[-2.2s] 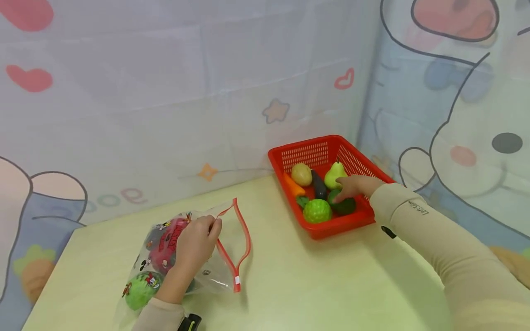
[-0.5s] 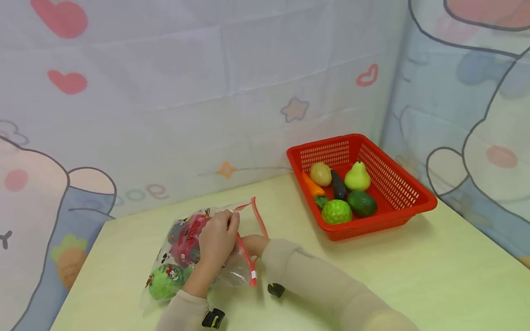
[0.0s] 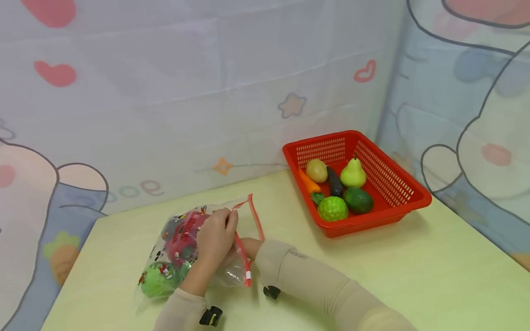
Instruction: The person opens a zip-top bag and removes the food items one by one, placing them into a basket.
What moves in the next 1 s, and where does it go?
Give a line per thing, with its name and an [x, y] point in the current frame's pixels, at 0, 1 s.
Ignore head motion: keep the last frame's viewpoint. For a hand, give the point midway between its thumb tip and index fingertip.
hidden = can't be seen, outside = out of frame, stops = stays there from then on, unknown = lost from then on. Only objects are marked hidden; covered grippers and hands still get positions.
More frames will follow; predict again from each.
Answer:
right hand: [224, 250] [249, 233]

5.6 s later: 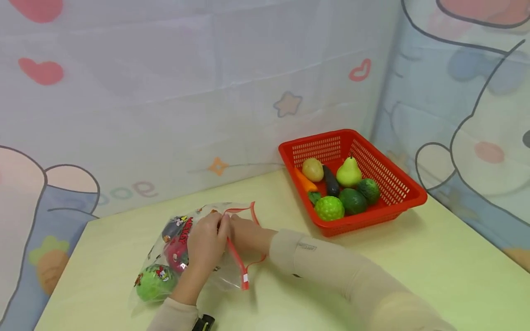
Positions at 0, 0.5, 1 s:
right hand: [226, 234] [240, 244] unknown

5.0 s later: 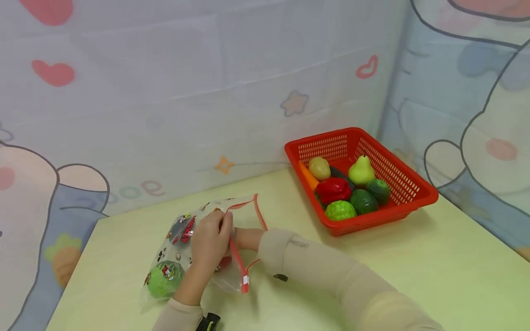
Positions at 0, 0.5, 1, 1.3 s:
red bell pepper: [217, 257] [238, 252] [255, 233] [279, 188]
right hand: [225, 243] [235, 243] [253, 230] [272, 191]

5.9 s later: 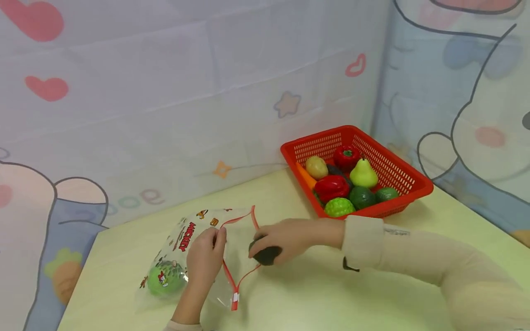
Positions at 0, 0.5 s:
dark avocado: [264, 250] [375, 170]
right hand: [261, 250] [362, 171]

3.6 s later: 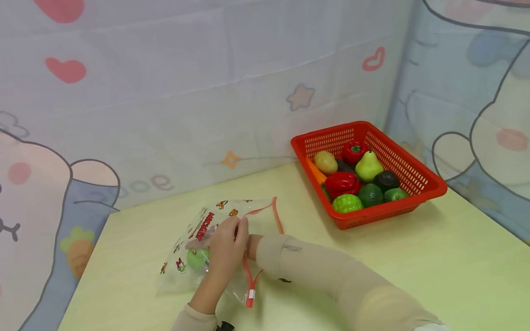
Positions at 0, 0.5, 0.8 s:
light green cabbage: hidden [249, 252] [289, 193]

